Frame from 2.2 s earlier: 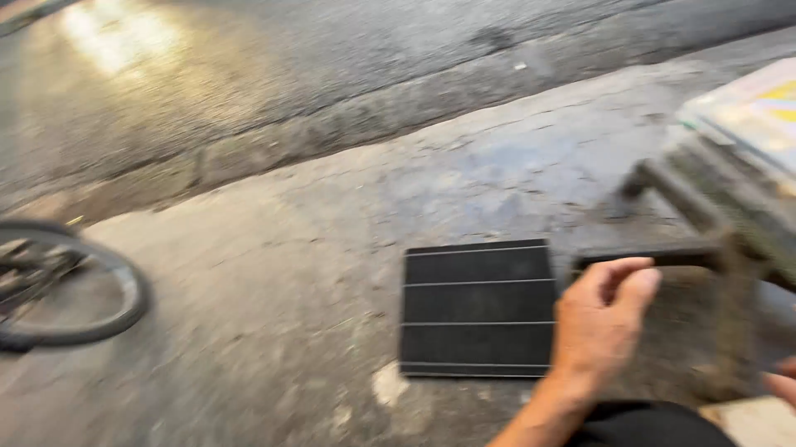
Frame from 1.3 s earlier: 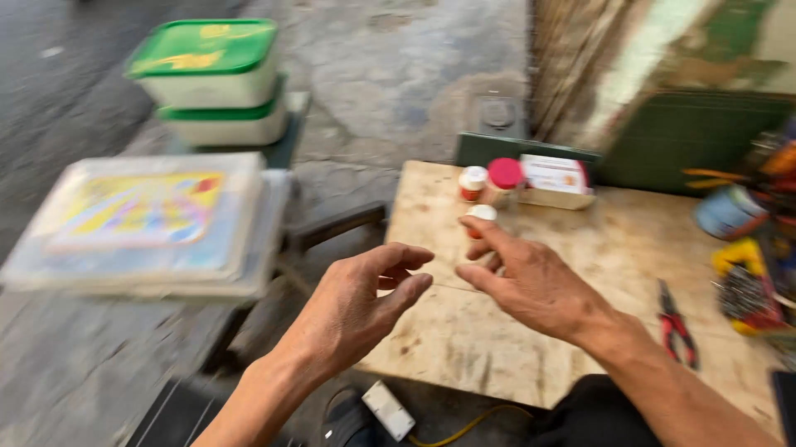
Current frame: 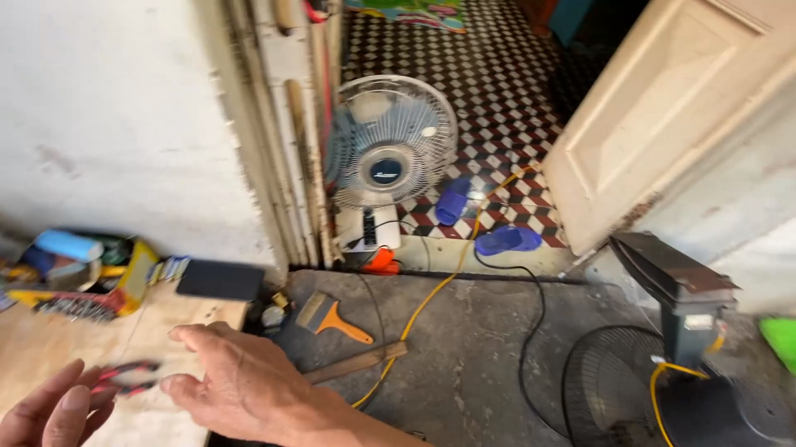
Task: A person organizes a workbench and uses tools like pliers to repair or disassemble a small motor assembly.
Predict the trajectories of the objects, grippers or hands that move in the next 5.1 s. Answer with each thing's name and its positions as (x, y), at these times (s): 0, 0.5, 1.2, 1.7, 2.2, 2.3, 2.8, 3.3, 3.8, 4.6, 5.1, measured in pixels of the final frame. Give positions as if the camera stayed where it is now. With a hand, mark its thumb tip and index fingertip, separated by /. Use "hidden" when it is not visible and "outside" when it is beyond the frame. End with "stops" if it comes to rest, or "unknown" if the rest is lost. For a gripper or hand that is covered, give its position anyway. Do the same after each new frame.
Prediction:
dark grey wall fan body with motor wrapped in a black plastic bag: hidden outside outside outside outside outside (515, 302) outside hidden hidden hidden
left hand: (81, 392)/(81, 366) (323, 296)/(332, 270) outside/(687, 441) outside/(646, 445) outside/(627, 437) (609, 437)/(608, 401) (477, 328)/(428, 296) outside unknown
right hand: (166, 386)/(173, 331) (322, 315)/(327, 274) outside outside outside outside (451, 337)/(474, 265) unknown

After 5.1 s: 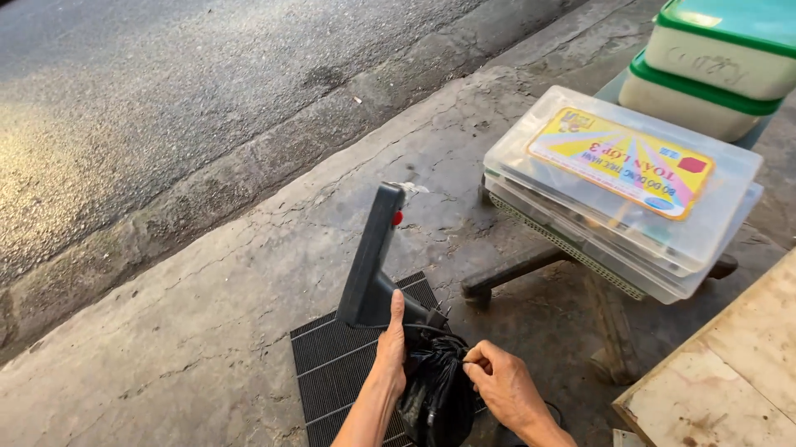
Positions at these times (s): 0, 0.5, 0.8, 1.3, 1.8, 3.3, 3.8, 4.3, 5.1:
dark grey wall fan body with motor wrapped in a black plastic bag: (410, 329) (411, 315) (420, 315) (421, 315) (429, 318) (433, 362) (516, 413) (551, 392) (556, 372)
left hand: (398, 291)/(423, 320) (406, 314)/(385, 316) (452, 366)/(435, 325) (452, 376)/(441, 352) (462, 379)/(449, 361) (507, 356)/(522, 341) (543, 373)/(546, 370) (568, 400)/(564, 392) (567, 392)/(566, 388)
right hand: (465, 364)/(468, 371) (456, 361)/(458, 367) (460, 362)/(462, 366) (455, 357)/(459, 361) (466, 367)/(466, 370) (527, 341)/(521, 335) (558, 367)/(549, 358) (590, 390)/(581, 380) (568, 403)/(562, 403)

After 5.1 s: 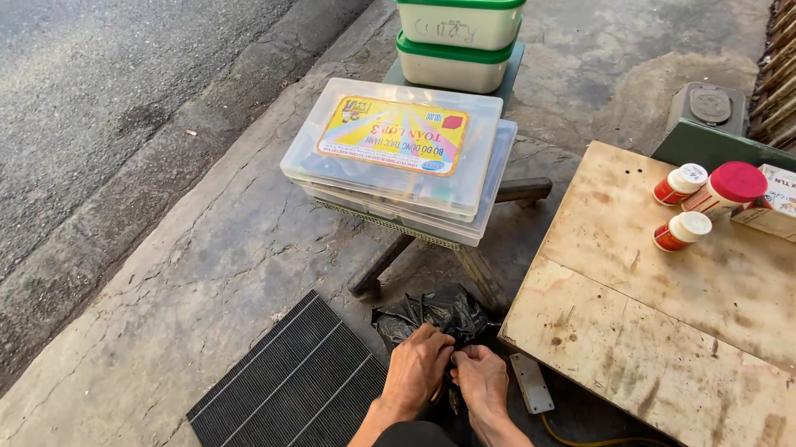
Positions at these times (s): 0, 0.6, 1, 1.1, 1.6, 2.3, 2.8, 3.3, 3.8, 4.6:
dark grey wall fan body with motor wrapped in a black plastic bag: (442, 333) (449, 337) (439, 331) (442, 332) (434, 330) (432, 320) (434, 318) (439, 358) (432, 365) (396, 356)
left hand: (451, 348)/(452, 343) (442, 343)/(436, 333) (449, 357)/(446, 342) (448, 354)/(447, 343) (443, 355)/(440, 356) (445, 355)/(440, 351) (428, 347)/(428, 352) (419, 344)/(418, 354) (423, 340)/(416, 332) (382, 336)/(378, 329)
right hand: (456, 356)/(452, 359) (467, 354)/(462, 350) (458, 361)/(454, 358) (458, 362)/(453, 355) (465, 343)/(455, 346) (453, 341)/(457, 343) (443, 341)/(440, 337) (434, 336)/(438, 338) (424, 325)/(419, 332) (390, 314)/(385, 321)

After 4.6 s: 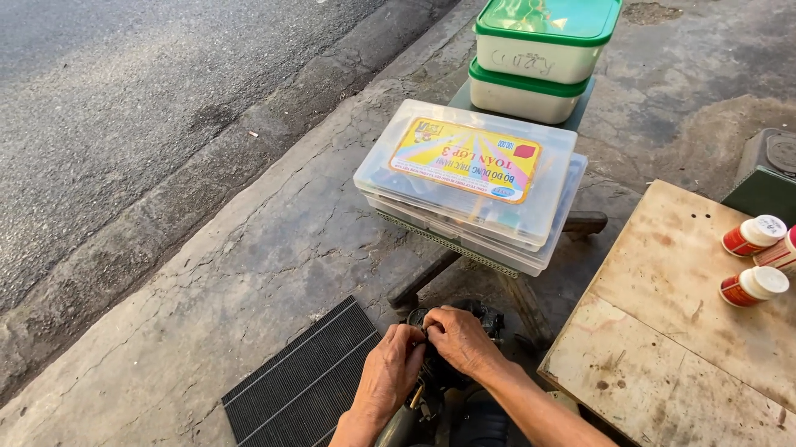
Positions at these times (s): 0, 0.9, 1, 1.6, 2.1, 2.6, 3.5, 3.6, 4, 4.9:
dark grey wall fan body with motor wrapped in a black plastic bag: (435, 372) (445, 377) (438, 378) (438, 375) (450, 377) (475, 375) (475, 366) (471, 368) (478, 370) (474, 357)
left hand: (424, 350)/(420, 342) (432, 348)/(436, 338) (423, 335)/(436, 334) (419, 344)/(418, 348) (438, 357)/(441, 358) (469, 356)/(468, 352) (457, 346)/(462, 350) (451, 337)/(453, 351) (451, 356)/(447, 356) (484, 397)/(452, 389)
right hand: (432, 329)/(427, 335) (445, 340)/(448, 341) (443, 340)/(445, 341) (435, 329)/(431, 330) (460, 361)/(454, 324) (497, 362)/(495, 323) (527, 389)/(526, 375) (527, 404)/(528, 384) (546, 382)/(537, 374) (528, 374)/(528, 369)

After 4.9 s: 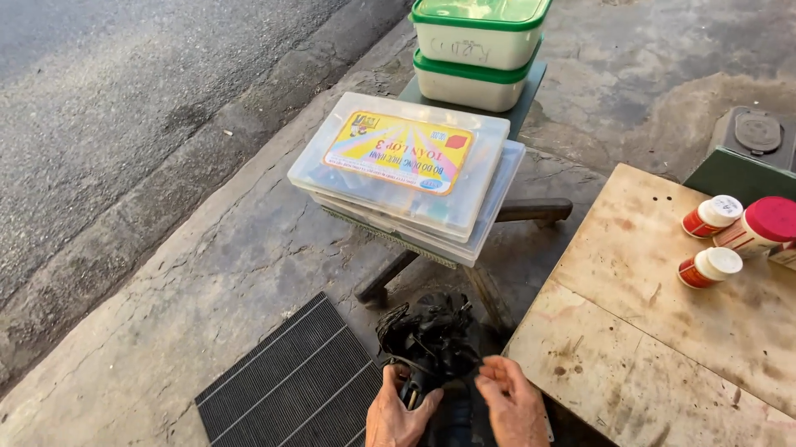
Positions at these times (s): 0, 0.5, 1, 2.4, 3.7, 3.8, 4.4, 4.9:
dark grey wall fan body with motor wrapped in a black plastic bag: (429, 350) (405, 367) (378, 374) (335, 365) (324, 365) (327, 364) (360, 362) (391, 386)
left hand: (439, 389)/(410, 382) (416, 411)/(387, 394) (375, 398)/(369, 389) (329, 382)/(329, 382) (319, 374)/(314, 382) (324, 373)/(318, 381) (353, 380)/(352, 381) (367, 430)/(351, 404)
right hand: (478, 365)/(482, 360) (490, 400)/(494, 405) (483, 410)/(491, 380) (360, 370)/(358, 381) (366, 406)/(368, 391) (374, 397)/(375, 382) (389, 364)/(392, 359) (459, 356)/(461, 365)

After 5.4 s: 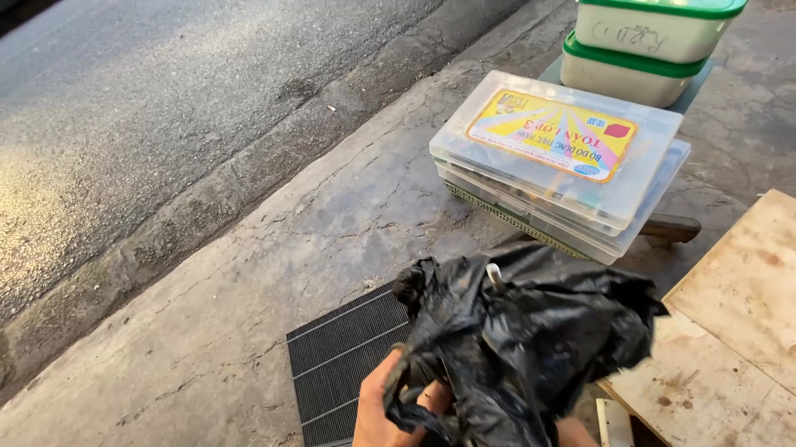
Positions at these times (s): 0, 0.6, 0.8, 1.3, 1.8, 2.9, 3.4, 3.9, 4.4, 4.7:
dark grey wall fan body with motor wrapped in a black plastic bag: (510, 354) (475, 354) (494, 359) (710, 423) outside (765, 413) (782, 403) (766, 405) (764, 406) (757, 410)
left hand: (448, 375)/(439, 375) (441, 369)/(430, 385) (458, 374)/(459, 381) (681, 381)/(683, 392) (764, 379)/(761, 392) outside (750, 430)/(733, 384) outside unknown
right hand: (558, 358)/(552, 335) (579, 342)/(550, 342) (591, 325)/(545, 320) outside outside outside outside outside outside outside

